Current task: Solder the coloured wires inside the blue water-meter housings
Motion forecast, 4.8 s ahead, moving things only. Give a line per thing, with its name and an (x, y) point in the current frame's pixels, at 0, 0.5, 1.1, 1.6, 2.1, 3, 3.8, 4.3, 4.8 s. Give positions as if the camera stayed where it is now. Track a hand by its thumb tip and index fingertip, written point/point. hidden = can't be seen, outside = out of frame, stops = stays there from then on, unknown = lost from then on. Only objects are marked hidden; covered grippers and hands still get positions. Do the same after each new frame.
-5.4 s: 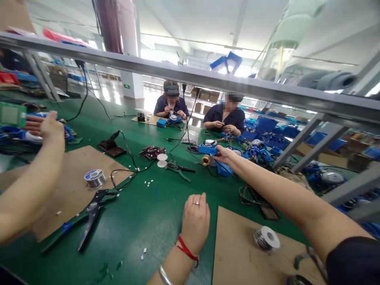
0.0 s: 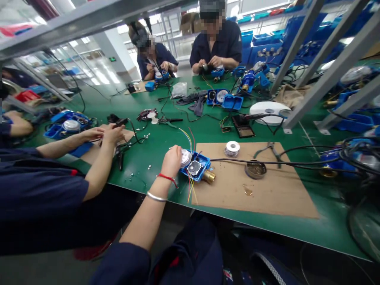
left hand: (180, 148)/(183, 153) (178, 147)/(182, 147) (189, 145)/(192, 146) (187, 143)/(191, 142) stops

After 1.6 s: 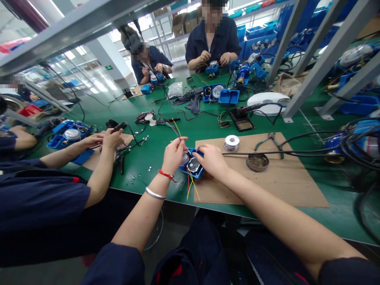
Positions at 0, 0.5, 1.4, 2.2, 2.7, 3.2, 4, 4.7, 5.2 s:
right hand: (193, 153)/(196, 154) (196, 152)/(189, 151) (202, 155)/(193, 142) (201, 154)/(199, 157) (204, 159)/(201, 162) (194, 153)/(196, 156) (195, 150)/(195, 153) stops

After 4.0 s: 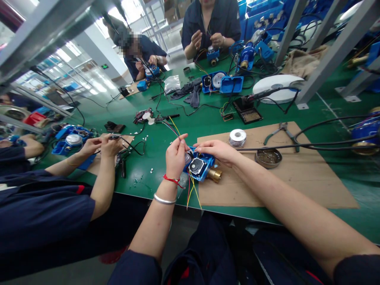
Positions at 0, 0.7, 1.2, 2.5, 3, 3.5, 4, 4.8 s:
black soldering iron: (260, 95) (260, 95) (260, 95) (260, 95) (260, 95) (260, 95) (260, 95) (286, 97)
left hand: (185, 140)/(189, 135) (184, 140)/(189, 135) (184, 140)/(189, 135) (185, 140)/(189, 135) (180, 138)/(183, 134) (176, 134)/(179, 128) (186, 142)/(186, 139) (187, 142)/(188, 139)
right hand: (197, 151)/(196, 154) (197, 149)/(195, 151) (196, 149)/(195, 151) (199, 147)/(199, 149) (211, 156)/(204, 151) (212, 158)/(203, 153) (239, 121)/(238, 114) (267, 95)/(272, 93)

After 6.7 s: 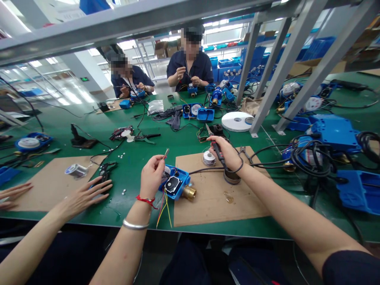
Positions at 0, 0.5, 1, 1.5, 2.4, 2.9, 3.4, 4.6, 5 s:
black soldering iron: (218, 152) (216, 154) (218, 156) (232, 170) (228, 169) (228, 169) (239, 172) (226, 164) (224, 165)
left hand: (165, 161)/(167, 158) (165, 161)/(167, 158) (164, 161)/(166, 158) (165, 161)/(167, 158) (165, 160)/(166, 158) (165, 160)/(167, 158) (166, 161)/(165, 160) (168, 172)/(165, 175) (165, 170)/(164, 172)
right hand: (213, 149)/(208, 139) (210, 154)/(207, 144) (211, 155)/(207, 142) (216, 165)/(217, 159) (213, 164)/(215, 160) (214, 164)/(215, 159) (219, 167)/(222, 161) (207, 160)/(207, 159) (206, 164)/(207, 162)

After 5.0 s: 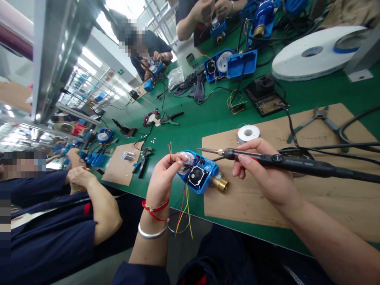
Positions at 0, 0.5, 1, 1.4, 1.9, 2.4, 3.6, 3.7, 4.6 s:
black soldering iron: (276, 162) (263, 166) (260, 167) (261, 168) (265, 166) (268, 165) (267, 160) (269, 160) (281, 162)
left hand: (183, 162)/(182, 165) (183, 161)/(181, 164) (183, 161)/(181, 164) (183, 161)/(181, 164) (183, 161)/(180, 164) (183, 161)/(180, 164) (167, 160)/(171, 156) (168, 160)/(172, 156) (188, 171)/(187, 174)
right hand: (238, 156)/(239, 152) (225, 164)/(227, 159) (222, 166)/(224, 161) (223, 165)/(225, 161) (227, 162)/(230, 157) (229, 161)/(231, 156) (238, 157)/(236, 151) (238, 157)/(236, 151) (242, 157)/(242, 155)

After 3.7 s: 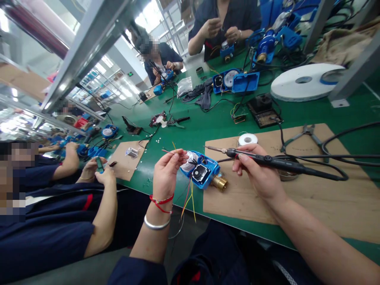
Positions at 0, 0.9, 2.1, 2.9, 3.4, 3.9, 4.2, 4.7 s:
black soldering iron: (264, 160) (273, 161) (272, 161) (273, 162) (274, 162) (274, 158) stops
left hand: (180, 154)/(182, 151) (195, 166)/(194, 168) (196, 166)/(194, 170) (197, 166)/(194, 170) (196, 166)/(193, 170) (198, 173)/(199, 175) (199, 175)/(202, 177) (187, 172)/(192, 166)
right hand: (239, 155)/(238, 151) (243, 155)/(243, 154) (236, 159)/(237, 160) (237, 158)/(238, 159) (239, 157)/(239, 158) (243, 153)/(242, 153) (243, 153)/(242, 154) (247, 150)/(245, 151)

